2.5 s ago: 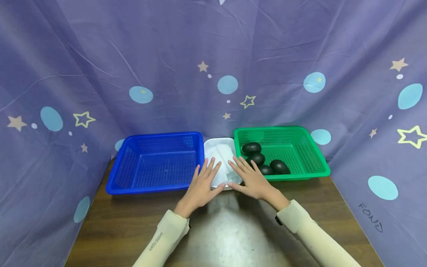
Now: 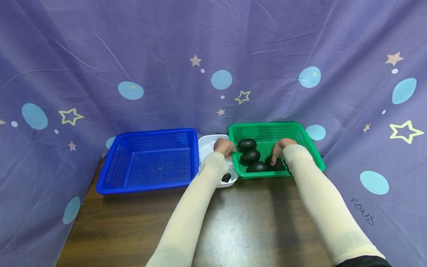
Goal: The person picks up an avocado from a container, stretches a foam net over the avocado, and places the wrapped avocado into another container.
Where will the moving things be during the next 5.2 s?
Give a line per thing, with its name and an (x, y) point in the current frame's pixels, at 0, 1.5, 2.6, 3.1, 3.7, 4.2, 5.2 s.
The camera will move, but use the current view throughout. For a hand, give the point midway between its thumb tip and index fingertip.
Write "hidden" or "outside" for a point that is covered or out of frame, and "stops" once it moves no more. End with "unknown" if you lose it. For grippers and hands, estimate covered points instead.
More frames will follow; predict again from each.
dark green avocado: (274, 163) (275, 164) (276, 149) (275, 143) (267, 152) (258, 176) (244, 199)
right hand: (269, 158) (266, 163) (266, 147) (266, 141) (260, 150) (250, 175) (234, 197)

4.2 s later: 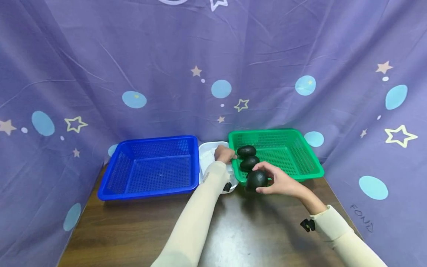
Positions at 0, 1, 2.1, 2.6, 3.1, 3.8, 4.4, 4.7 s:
dark green avocado: (257, 180) (244, 204) stops
left hand: (229, 155) (229, 156) (228, 156) (229, 157) (228, 157) (220, 151) (213, 175) (212, 178)
right hand: (250, 180) (234, 203) (234, 205) (235, 206) (236, 206) (235, 204) stops

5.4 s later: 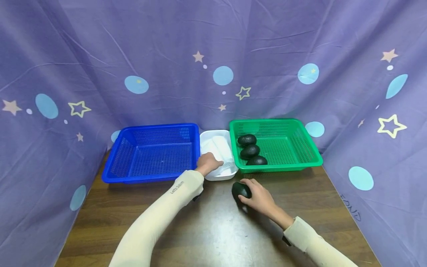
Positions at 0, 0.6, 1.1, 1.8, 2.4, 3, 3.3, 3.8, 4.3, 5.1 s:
white foam net sleeve: hidden hidden (210, 153) (207, 146) (209, 170) (214, 190) (211, 196) (211, 199) (215, 197) (218, 201)
left hand: (213, 163) (209, 163) (201, 156) (199, 152) (199, 175) (202, 197) (200, 203) (204, 207) (209, 202) (211, 206)
right hand: (235, 188) (235, 190) (235, 190) (235, 190) (234, 190) (234, 188) (233, 187) (220, 194) (213, 206) (216, 201)

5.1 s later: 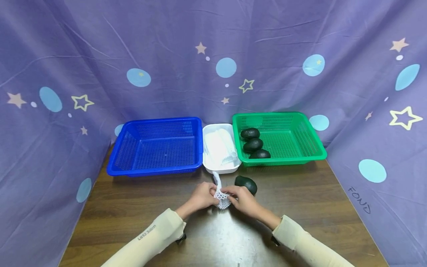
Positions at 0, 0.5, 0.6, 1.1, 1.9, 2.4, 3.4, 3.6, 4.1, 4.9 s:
white foam net sleeve: (221, 194) (218, 193) (216, 191) (217, 192) (219, 191) (220, 187) (220, 188) (218, 185) (219, 189) (215, 186)
left hand: (214, 198) (206, 194) (203, 193) (207, 192) (212, 187) (207, 186) (209, 190) (204, 186) (208, 192) (205, 184)
right hand: (219, 194) (223, 193) (223, 191) (218, 190) (218, 187) (221, 185) stops

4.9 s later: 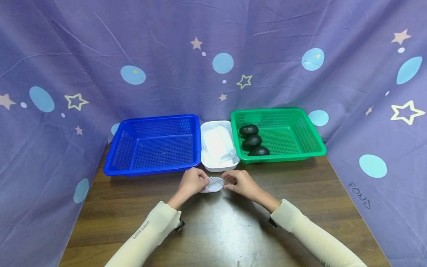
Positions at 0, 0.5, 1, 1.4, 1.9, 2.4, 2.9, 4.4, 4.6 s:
dark green avocado: (244, 180) (242, 180) (243, 182) (243, 182) (244, 182) (243, 182) (241, 181) (230, 186) (230, 186)
left hand: (203, 182) (209, 182) (212, 187) stops
right hand: (219, 182) (228, 176) (235, 180) (237, 181) (238, 183) (236, 181) (234, 180) (224, 186) (223, 187)

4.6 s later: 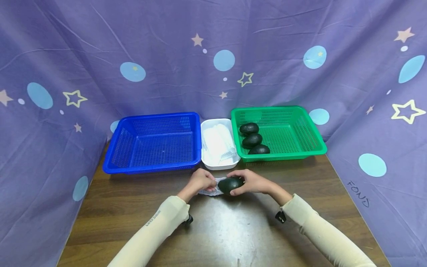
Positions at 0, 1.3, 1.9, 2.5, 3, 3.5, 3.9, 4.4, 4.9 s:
white foam net sleeve: (213, 188) (214, 177) stops
left hand: (211, 185) (215, 187) (216, 191) (220, 192) (216, 193) (214, 191) (219, 193) (219, 191) (216, 190)

